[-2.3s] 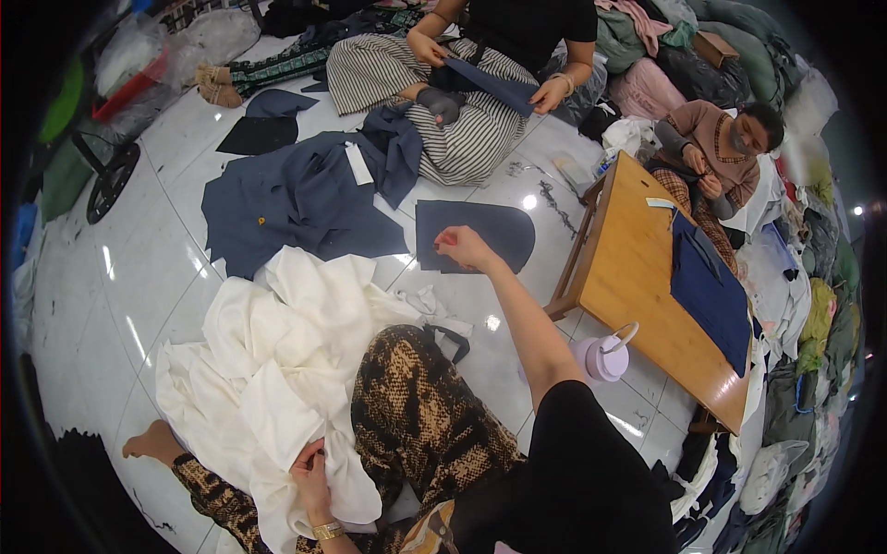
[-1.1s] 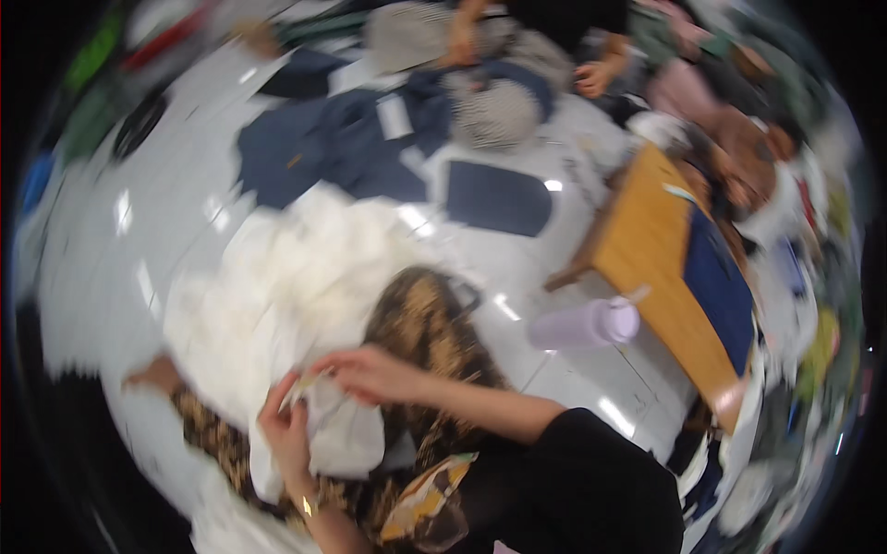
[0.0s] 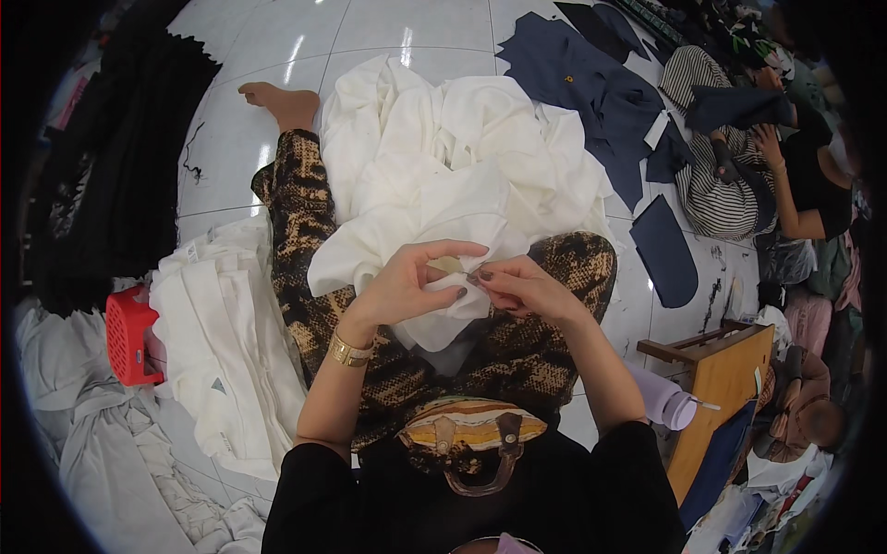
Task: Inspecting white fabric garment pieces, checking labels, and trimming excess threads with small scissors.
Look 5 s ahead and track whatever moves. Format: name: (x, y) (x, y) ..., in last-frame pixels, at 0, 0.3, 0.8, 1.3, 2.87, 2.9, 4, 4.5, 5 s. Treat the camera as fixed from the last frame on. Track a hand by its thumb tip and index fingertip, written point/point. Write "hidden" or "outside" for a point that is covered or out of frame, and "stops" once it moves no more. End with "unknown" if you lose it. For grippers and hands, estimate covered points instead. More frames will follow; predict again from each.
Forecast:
red thread snips: (488, 284) (488, 286) (490, 290) (509, 205) (687, 163) (658, 178) (473, 301) (476, 305) (593, 223)
white garment piece with triangle label: (416, 249) (416, 247) (416, 244) (415, 243) (549, 188) (547, 187) (557, 200) (556, 198) (556, 186)
left hand: (457, 293)/(481, 253) (456, 295)/(483, 256) (459, 299)/(483, 250) (442, 297)/(469, 233) (460, 268)/(466, 264) (458, 271)/(467, 268) (456, 306)/(480, 281) (455, 308)/(484, 279) (436, 304)/(450, 279)
right hand: (484, 274)/(489, 298) (479, 277)/(481, 300) (478, 278)/(476, 299) (497, 215)/(496, 179) (685, 154)/(675, 139) (650, 172)/(632, 165) (474, 291)/(476, 322) (474, 297)/(481, 324) (575, 214)/(563, 219)

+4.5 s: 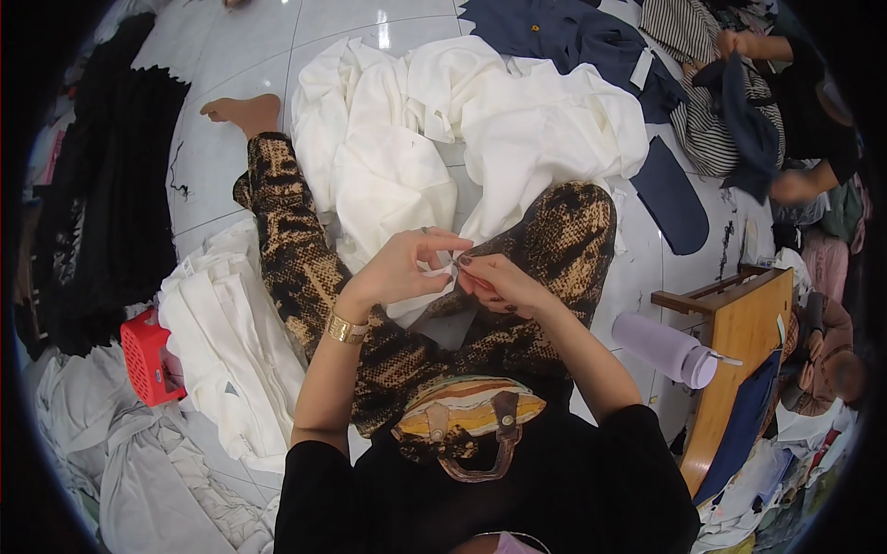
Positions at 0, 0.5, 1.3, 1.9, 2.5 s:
red thread snips: (468, 273) (582, 171) (730, 201) (526, 200) (793, 58)
white garment piece with triangle label: (538, 150) (538, 137) (545, 84) (479, 175) (368, 177)
left hand: (446, 279)/(472, 244) (427, 276)/(439, 249) (320, 164)/(328, 152) (458, 233)/(416, 211) (198, 295)/(190, 284)
right hand: (465, 264)/(477, 292) (560, 164)/(549, 171) (703, 186)/(702, 175) (516, 216)/(545, 200) (705, 6)/outside

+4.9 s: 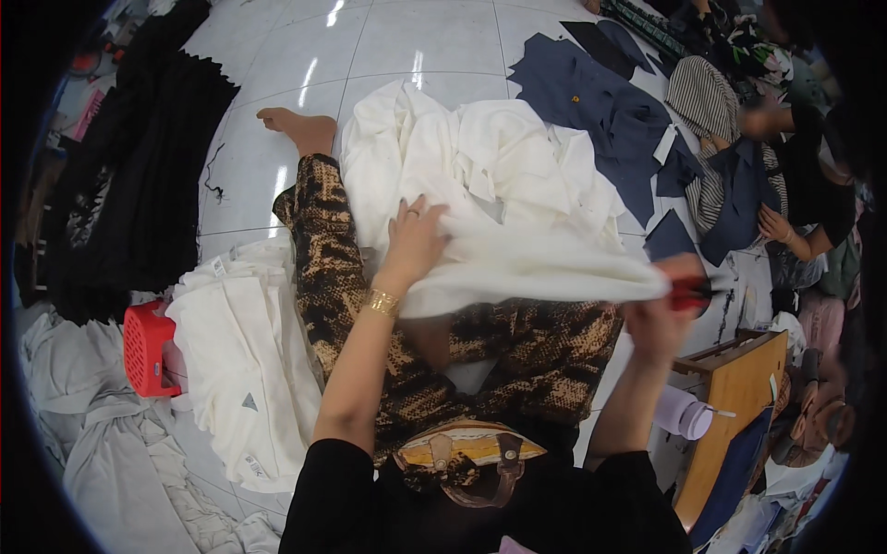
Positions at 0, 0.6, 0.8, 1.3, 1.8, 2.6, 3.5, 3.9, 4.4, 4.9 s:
red thread snips: (689, 292) (798, 208) (776, 242) (603, 253) (516, 271) (497, 268) (480, 277) (477, 278) (480, 278) (551, 196)
white garment piece with triangle label: (513, 263) (502, 110) (572, 213) (546, 279) (549, 273) (550, 276) (536, 287) (536, 291) (539, 290) (544, 288)
left hand: (436, 236)/(439, 205) (250, 97)/(229, 83) (434, 325)/(443, 296) (473, 259)/(475, 244) (441, 227)/(424, 208) (450, 252)/(447, 218) (468, 303)/(483, 259) (472, 305)/(484, 258) (475, 305)/(484, 257) (468, 301)/(449, 230)
right hand: (645, 282)/(656, 272) (821, 191)/(826, 196) (766, 215)/(769, 213) (587, 243)/(571, 234) (530, 255)/(482, 261) (495, 265)/(485, 273) (476, 275)/(495, 301) (472, 277)/(496, 301) (476, 279)/(500, 303) (550, 187)/(550, 212)

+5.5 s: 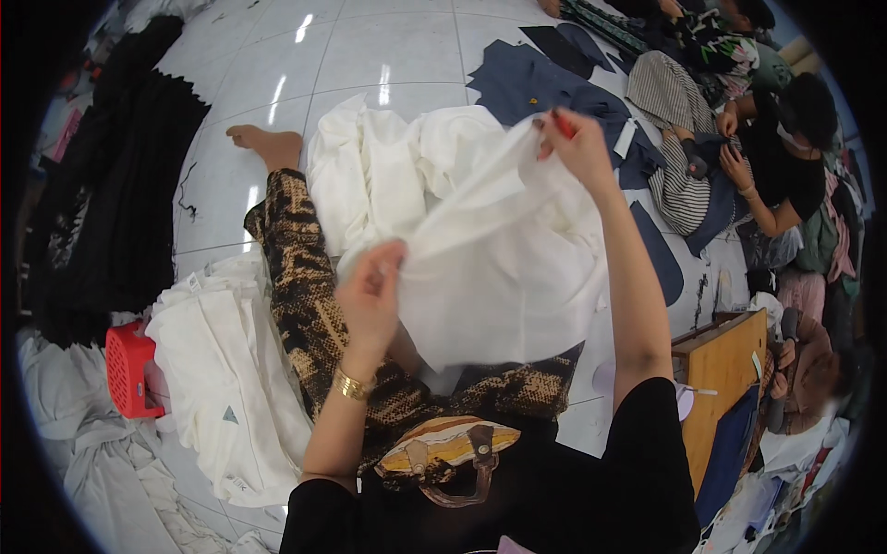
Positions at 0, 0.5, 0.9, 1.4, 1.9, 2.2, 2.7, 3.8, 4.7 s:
red thread snips: (563, 125) (688, 92) (502, 121) (503, 144) (581, 145) (545, 192) (615, 216) (483, 268) (500, 270)
white garment piece with triangle label: (499, 263) (466, 154) (406, 210) (416, 203) (417, 199) (439, 209) (482, 195) (356, 277) (389, 328)
left hand: (392, 261)/(394, 244) (228, 162)/(202, 127) (268, 210)/(264, 195) (446, 220)/(425, 206) (254, 254)/(256, 265) (372, 228)/(364, 235) (442, 197)/(435, 188) unknown
right hand: (541, 121)/(540, 129) (649, 63)/(644, 51) (478, 127)/(479, 117) (494, 151)/(501, 160) (570, 139)/(566, 140) (535, 192)/(553, 171) (575, 206)/(574, 203) (449, 259)/(449, 234) (471, 264)/(473, 257)

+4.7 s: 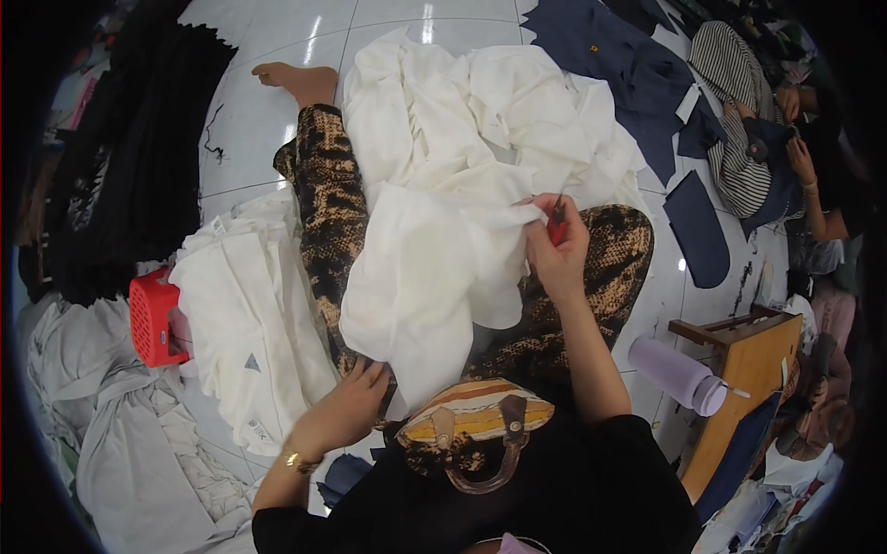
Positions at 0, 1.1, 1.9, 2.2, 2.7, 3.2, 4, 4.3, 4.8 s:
red thread snips: (557, 224) (497, 202) (474, 288) (475, 299) (484, 304) (488, 304) (476, 296) (477, 294) (517, 239)
white garment piece with triangle label: (430, 277) (427, 286) (428, 262) (429, 263) (430, 262) (429, 259) (427, 257) (428, 256) (431, 264)
left hand: (390, 406)/(394, 375) (445, 296)/(433, 260) (446, 306)/(463, 266) (455, 315)/(472, 275) (454, 323)/(474, 281) (454, 324)/(474, 274) (450, 323)/(466, 259) (449, 323)/(466, 257) (447, 314)/(448, 227)
right hand: (525, 215)/(529, 207) (479, 203)/(477, 198) (471, 290)/(476, 303) (467, 298)/(480, 317) (466, 298)/(488, 319) (470, 296)/(486, 319) (464, 291)/(480, 315) (466, 290)/(483, 315) (486, 259)/(493, 262)

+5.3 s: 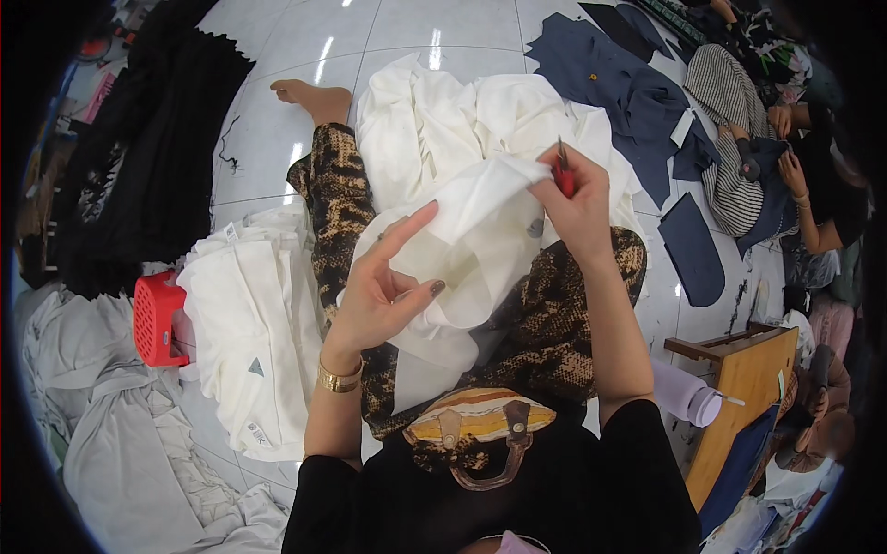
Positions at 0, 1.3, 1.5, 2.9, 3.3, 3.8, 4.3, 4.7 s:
red thread snips: (564, 172) (490, 252) (532, 250) (469, 229) (735, 188) (672, 295) (725, 230) (745, 42)
white garment piece with triangle label: (450, 256) (454, 263) (456, 272) (426, 272) (502, 196) (527, 247) (561, 233) (509, 66)
left hand: (433, 287)/(428, 212) (477, 311)/(457, 237) (436, 287)/(411, 241) (350, 305)/(339, 294) (247, 252)/(240, 247) (444, 322)/(437, 294) (405, 235)/(401, 219) (273, 2)/outside
right hand: (527, 176)/(535, 178) (472, 263)/(483, 253) (521, 257)/(527, 249) (469, 227)/(471, 214) (706, 165)/(707, 165) (648, 285)/(669, 269) (716, 218)/(723, 207) (733, 15)/(730, 12)

